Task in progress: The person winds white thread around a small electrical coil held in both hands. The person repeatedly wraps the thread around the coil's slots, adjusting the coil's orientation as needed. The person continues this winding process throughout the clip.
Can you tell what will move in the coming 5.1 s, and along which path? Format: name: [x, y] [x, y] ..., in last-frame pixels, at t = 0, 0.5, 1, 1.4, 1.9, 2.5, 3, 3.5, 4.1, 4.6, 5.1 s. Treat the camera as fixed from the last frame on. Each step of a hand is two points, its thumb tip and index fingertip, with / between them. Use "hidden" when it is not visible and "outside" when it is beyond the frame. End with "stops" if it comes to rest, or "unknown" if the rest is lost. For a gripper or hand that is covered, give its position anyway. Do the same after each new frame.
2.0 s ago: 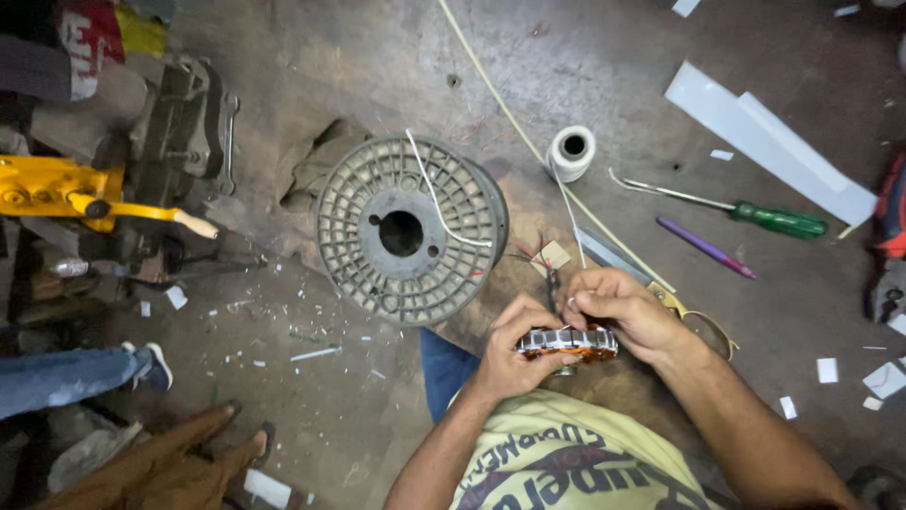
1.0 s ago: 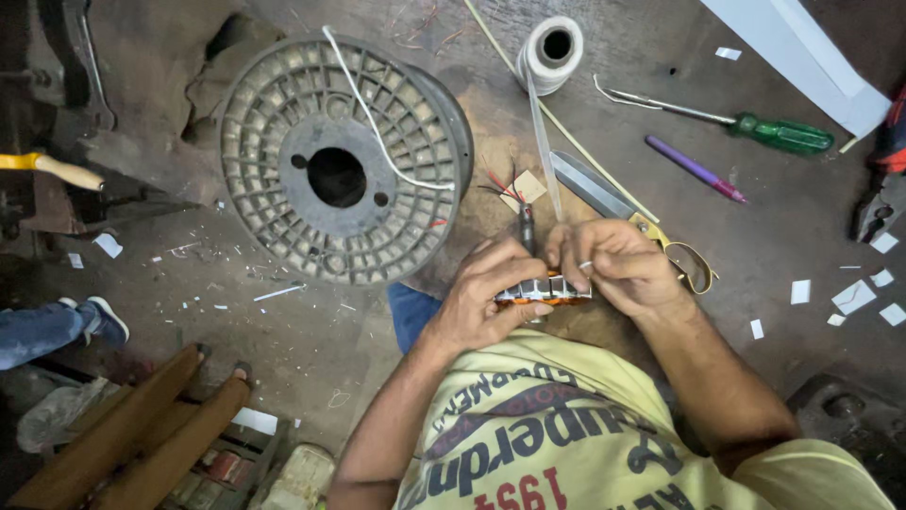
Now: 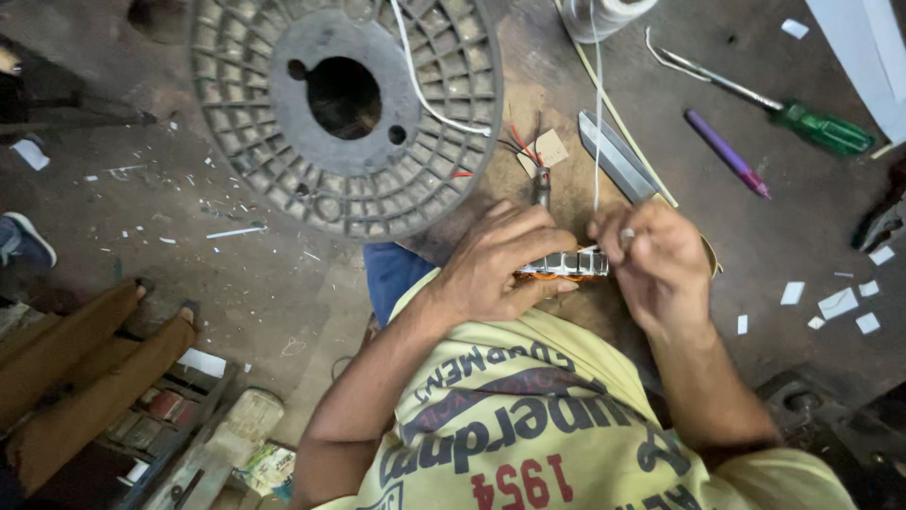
stator coil with copper windings: [563, 264] [579, 268] [579, 269] [587, 265] [587, 271] [577, 272] [565, 276] [565, 278] [572, 277] [575, 278] [580, 264]
white thread: [596, 177] [577, 149] [569, 155] [604, 157] [618, 174] [600, 170] [614, 207] [600, 220] [601, 227] stops
left hand: [567, 293]/[570, 251] [577, 299]/[574, 261] [583, 293]/[578, 257] [589, 291]/[590, 248] [585, 294]/[585, 258] [582, 293]/[578, 259] [577, 296]/[579, 257] [569, 294]/[580, 254] [578, 296]/[578, 257] [575, 300]/[565, 258] [584, 291]/[581, 253]
right hand: [640, 246]/[628, 256] [615, 196]/[608, 221] [581, 199]/[581, 224] [643, 211]/[631, 238] [668, 246]/[641, 253] [634, 226]/[622, 245] [617, 298]/[612, 302] [600, 328]/[601, 322] [611, 337]/[612, 331] [613, 332]/[621, 329] [614, 325]/[620, 326]

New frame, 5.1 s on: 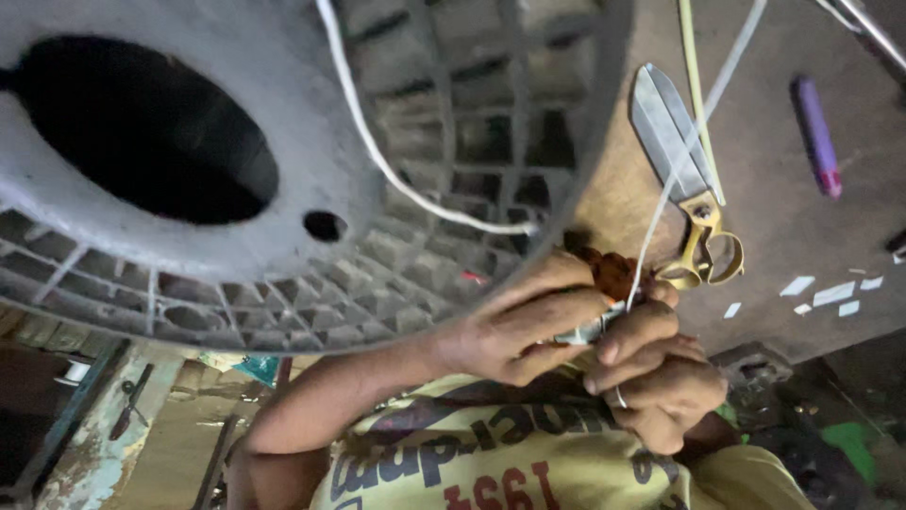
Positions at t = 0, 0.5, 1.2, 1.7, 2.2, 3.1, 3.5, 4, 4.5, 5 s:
stator coil with copper windings: [600, 305] [598, 327] [578, 344] [604, 333] [613, 327] [584, 307] [606, 312] [597, 335] [579, 334] [584, 329]
white thread: [646, 248] [665, 254] [655, 299] [660, 295] [647, 258] [603, 193] [612, 173] [651, 210] [634, 215] [640, 197]
left hand: [598, 347]/[609, 311] [582, 337]/[603, 310] [578, 348]/[597, 322] [572, 331]/[604, 344] [562, 327]/[585, 342] [568, 311]/[577, 342] [579, 325]/[595, 300] [594, 348]/[591, 328] [572, 348]/[579, 324] [580, 349]/[590, 314]
right hand: [626, 399]/[631, 394] [648, 403]/[631, 374] [693, 393]/[666, 358] [696, 382]/[670, 359] [685, 331]/[649, 329] [601, 272]/[589, 274] [599, 246]/[593, 254] [643, 262]/[627, 275] [654, 288]/[629, 276] [646, 279]/[627, 275]

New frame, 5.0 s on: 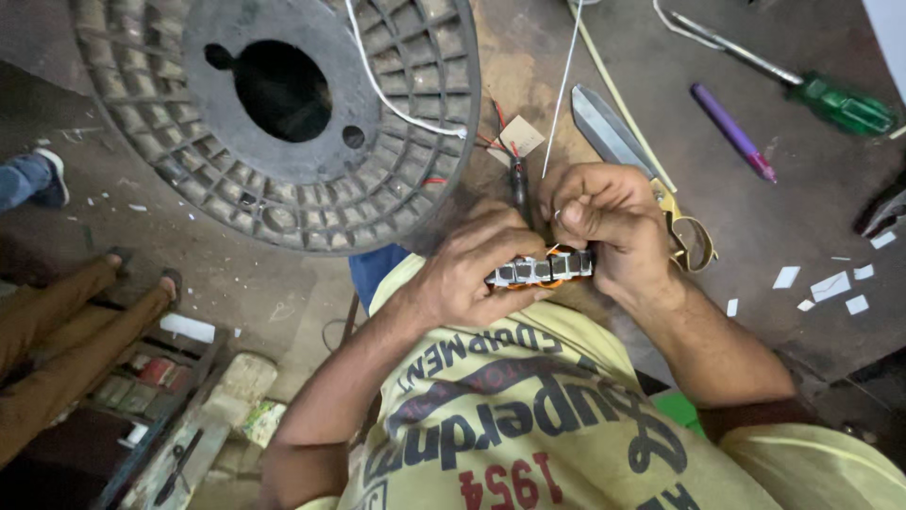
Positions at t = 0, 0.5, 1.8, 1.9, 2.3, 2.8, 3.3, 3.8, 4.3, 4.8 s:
stator coil with copper windings: [541, 268] [544, 275] [546, 266] [546, 267] [545, 272] [556, 269] [561, 269] [551, 270] [561, 271] [551, 275]
white thread: [549, 149] [559, 152] [600, 215] [623, 231] [542, 226] [579, 216] [587, 184] [580, 179] [577, 189] [572, 198]
left hand: [544, 291]/[539, 250] [546, 298]/[549, 258] [543, 287]/[546, 250] [537, 287]/[540, 249] [540, 293]/[544, 253] [547, 294]/[548, 259] [572, 295]/[552, 244] [563, 289]/[563, 256] [560, 288]/[563, 290] [545, 281]/[554, 299]
right hand: [569, 206]/[564, 218] [590, 212]/[580, 220] [588, 348]/[568, 309] [589, 359]/[567, 331] [592, 362]/[581, 369] [643, 324]/[617, 332] [661, 249]/[638, 268] [648, 250]/[626, 268] [654, 244]/[631, 269] [662, 254]/[643, 280]

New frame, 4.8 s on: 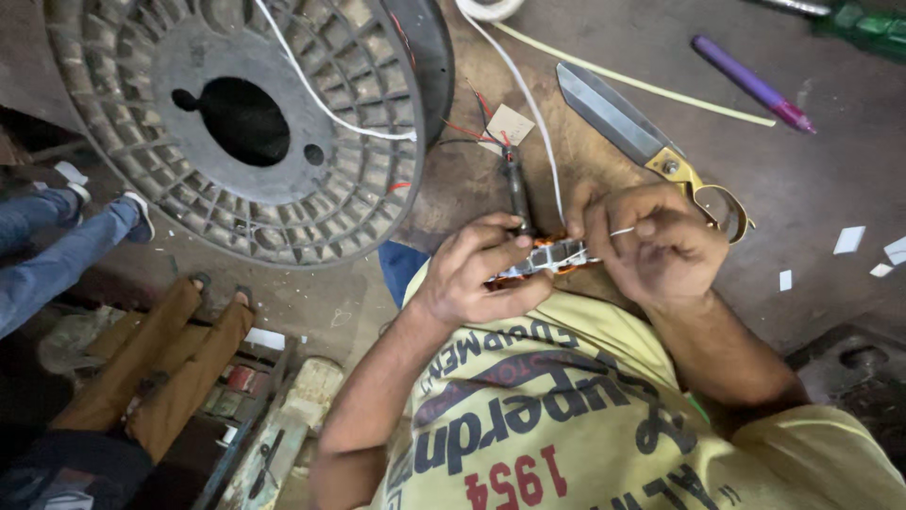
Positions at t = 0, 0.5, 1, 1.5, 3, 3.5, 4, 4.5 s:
stator coil with copper windings: [544, 259] [554, 252] [550, 251] [555, 252] [521, 262] [522, 267] [497, 279] [505, 275]
white thread: [555, 177] [538, 131] [490, 144] [497, 118] [502, 131] [504, 140] [492, 203] [510, 214]
left hand: [541, 266]/[547, 284] [542, 267]/[552, 276] [540, 265]/[550, 278] [548, 273]/[530, 249] [536, 284]/[512, 249] [534, 287]/[518, 250] stops
right hand: [656, 227]/[642, 256] [573, 199]/[561, 225] [515, 173]/[511, 199] [513, 149]/[513, 183] [554, 183]/[561, 217] [579, 210]/[576, 228] [535, 312]/[539, 292] [531, 332]/[536, 309]

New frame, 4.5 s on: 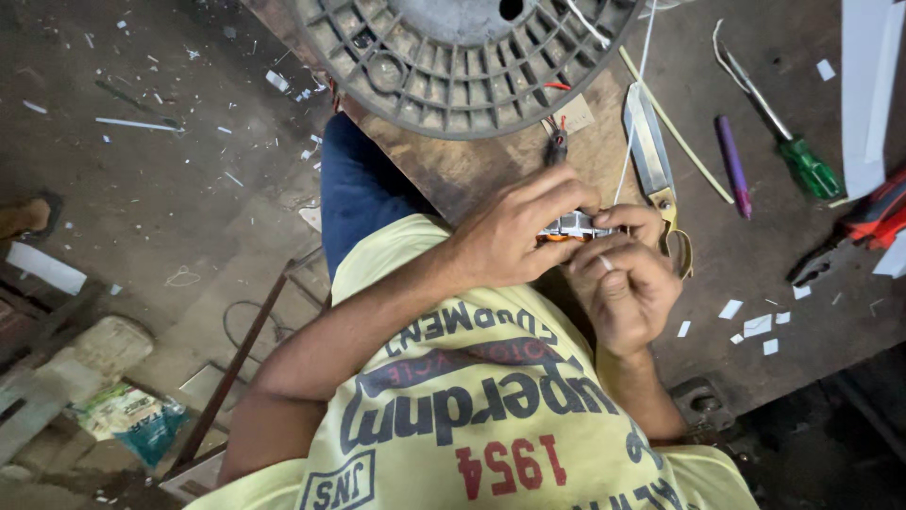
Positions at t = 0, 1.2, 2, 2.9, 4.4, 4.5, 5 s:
stator coil with copper windings: [573, 227] [586, 219] [584, 222] [574, 230] [598, 220] stops
white thread: [624, 167] [622, 155] [631, 136] [571, 125] [591, 126] stops
left hand: [581, 245]/[592, 209] [566, 245]/[584, 241] [551, 244]/[577, 253] [544, 229]/[563, 245] [574, 235]/[581, 231] [575, 235]/[579, 232] [568, 235]/[573, 229]
right hand: [609, 278]/[585, 269] [685, 231]/[638, 252] [675, 213]/[630, 243] [577, 159]/[575, 191] [611, 166]/[582, 190] [611, 168]/[582, 188] [614, 169]/[587, 196]

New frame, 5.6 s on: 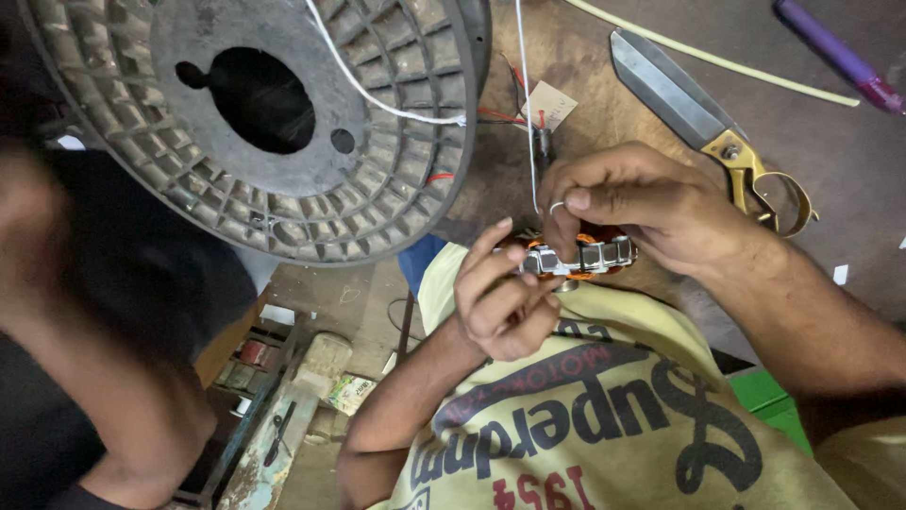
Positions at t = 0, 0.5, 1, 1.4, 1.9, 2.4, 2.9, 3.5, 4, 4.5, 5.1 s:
white thread: [532, 170] [534, 171] [540, 165] [541, 169] [530, 157] [537, 150] [551, 141] [556, 130] [542, 135] [561, 144] [567, 112]
left hand: [569, 276]/[556, 300] [554, 291]/[558, 310] [564, 278]/[566, 290] [576, 281]/[571, 290] [582, 273]/[538, 245] [584, 272]/[556, 239] [571, 273]/[573, 239] [571, 274]/[578, 232] [579, 268]/[563, 227] [578, 282]/[569, 236] [582, 285]/[582, 236]
right hand: [574, 201]/[564, 238] [573, 202]/[569, 241] [574, 198]/[566, 240] [584, 190]/[563, 224] [556, 188]/[568, 225] [573, 174]/[567, 203] [641, 182]/[623, 212] [650, 194]/[633, 216] [616, 190]/[612, 218] [642, 195]/[643, 219] [646, 177]/[652, 205]

